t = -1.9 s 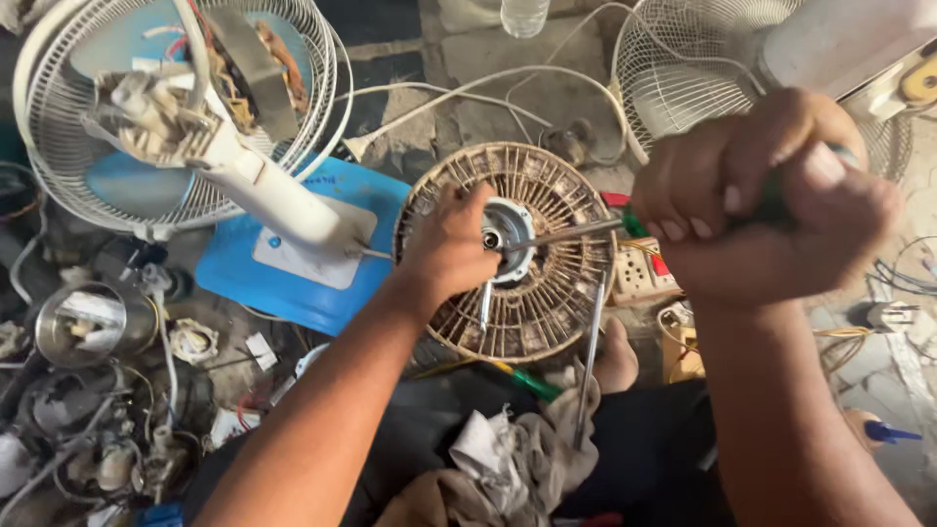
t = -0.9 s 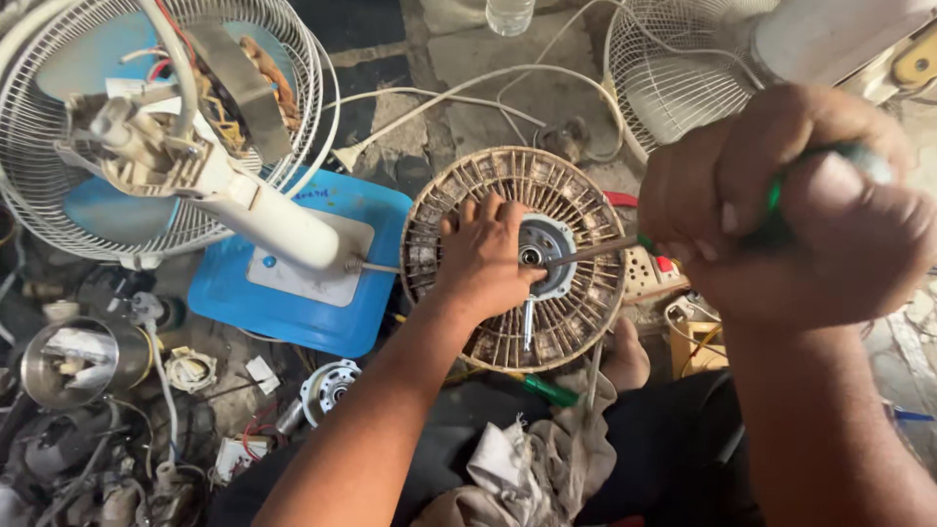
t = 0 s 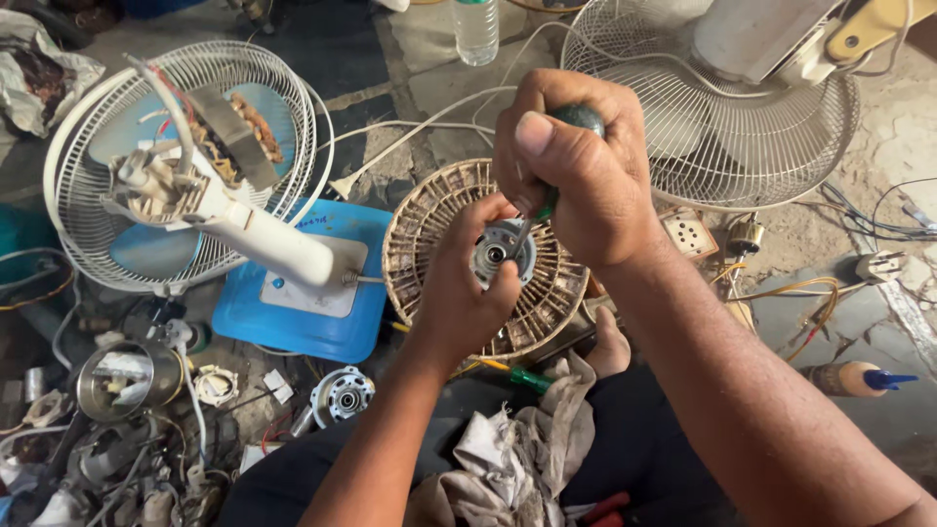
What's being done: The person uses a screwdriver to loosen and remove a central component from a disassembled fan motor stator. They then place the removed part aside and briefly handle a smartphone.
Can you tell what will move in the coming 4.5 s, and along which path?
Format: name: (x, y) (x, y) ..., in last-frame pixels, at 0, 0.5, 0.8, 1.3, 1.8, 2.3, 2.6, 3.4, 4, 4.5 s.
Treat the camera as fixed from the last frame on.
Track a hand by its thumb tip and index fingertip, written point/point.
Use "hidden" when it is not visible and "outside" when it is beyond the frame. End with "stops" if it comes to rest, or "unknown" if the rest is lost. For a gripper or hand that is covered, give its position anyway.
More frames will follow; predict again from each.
large green-handled screwdriver: (543, 208) (553, 196) (563, 183) (551, 176) (577, 171) (491, 203) (544, 196) (560, 194) (576, 193) (597, 197)
grey metal motor end cover with protruding rod: (498, 255) (498, 255) (498, 255) (498, 255) (498, 255) (462, 254) (466, 249) (476, 250) stops
left hand: (510, 264)/(507, 202) (547, 223)/(536, 139) (554, 223)/(541, 111) (606, 185)/(600, 118) (586, 190)/(588, 126) (455, 281)/(447, 219) (470, 273)/(434, 227) (489, 268)/(477, 209) (463, 266)/(458, 235) (482, 265)/(480, 253)
right hand: (535, 128)/(546, 175) (565, 111)/(556, 164) (570, 96)/(539, 128) (536, 111)/(493, 98) (631, 83)/(566, 107) (562, 116)/(546, 166) (681, 70)/(632, 128) (709, 80)/(659, 153) (734, 82)/(682, 150) (738, 96)/(713, 159)

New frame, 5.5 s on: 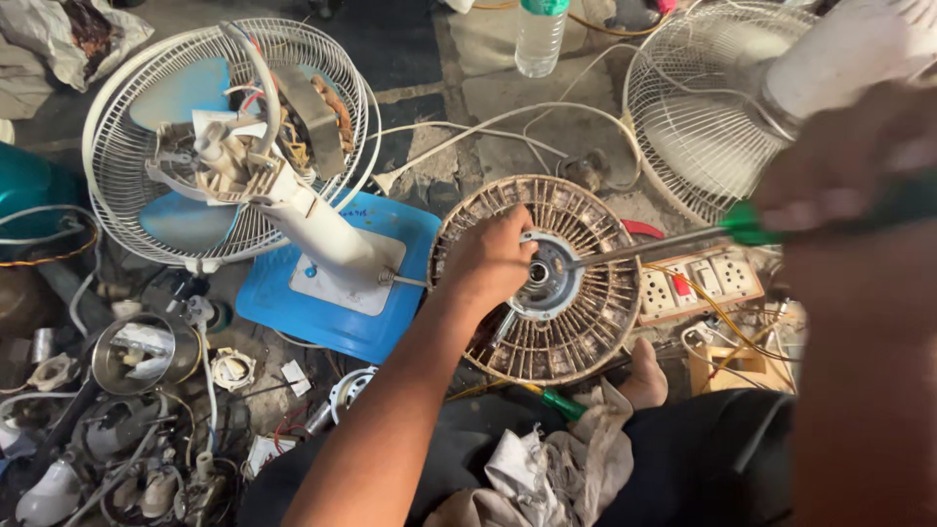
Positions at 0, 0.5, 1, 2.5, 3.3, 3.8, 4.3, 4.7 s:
large green-handled screwdriver: (742, 225) (665, 406) outside stops
grey metal motor end cover with protruding rod: (539, 274) (504, 371) (523, 472) (504, 405) (517, 389) (541, 259) (531, 266) (532, 259)
left hand: (532, 247)/(523, 230) (474, 319)/(475, 281) (489, 410)/(491, 367) (501, 376)/(501, 353) (522, 370)/(516, 347) (519, 274)/(512, 229) (504, 269)/(521, 246) (521, 266)/(526, 242)
right hand: (929, 142)/(848, 183) (583, 462)/(578, 440) (539, 442)/(560, 338) (536, 393)/(515, 334) (546, 384)/(532, 323) (552, 260)/(548, 211) (548, 267)/(544, 222) (579, 276)/(591, 228)

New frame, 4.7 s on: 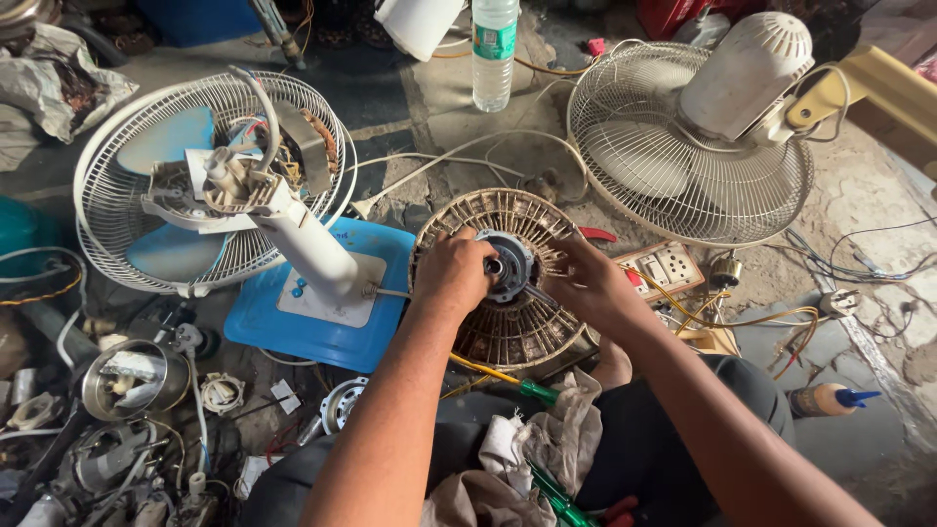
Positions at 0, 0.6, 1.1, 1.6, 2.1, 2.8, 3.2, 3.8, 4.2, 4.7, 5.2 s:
grey metal motor end cover with protruding rod: (498, 266) (484, 267) (478, 267) (482, 259) stops
right hand: (542, 282)/(550, 240) (658, 368)/(680, 333) (715, 365)/(727, 315) (680, 372)/(683, 353) unknown

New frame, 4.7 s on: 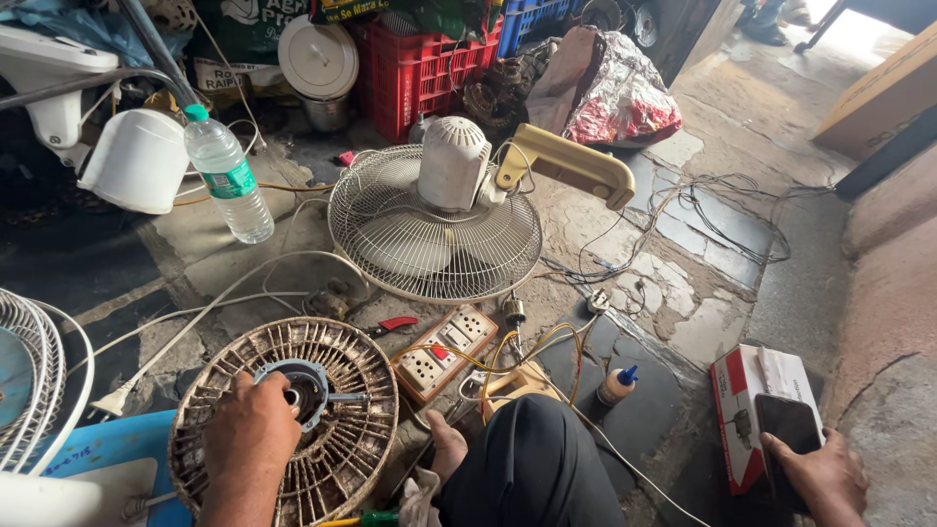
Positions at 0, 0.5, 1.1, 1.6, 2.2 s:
grey metal motor end cover with protruding rod: (291, 395) (292, 397) (286, 400) (262, 402) (266, 401)
left hand: (295, 417)/(282, 389) (297, 412)/(286, 386) (289, 414)/(283, 387) (275, 416)/(262, 387) (276, 419)/(261, 392)
right hand: (745, 419)/(832, 417) (740, 420)/(831, 408) (734, 424)/(839, 399) (834, 486)/(825, 442) (837, 481)/(811, 426)

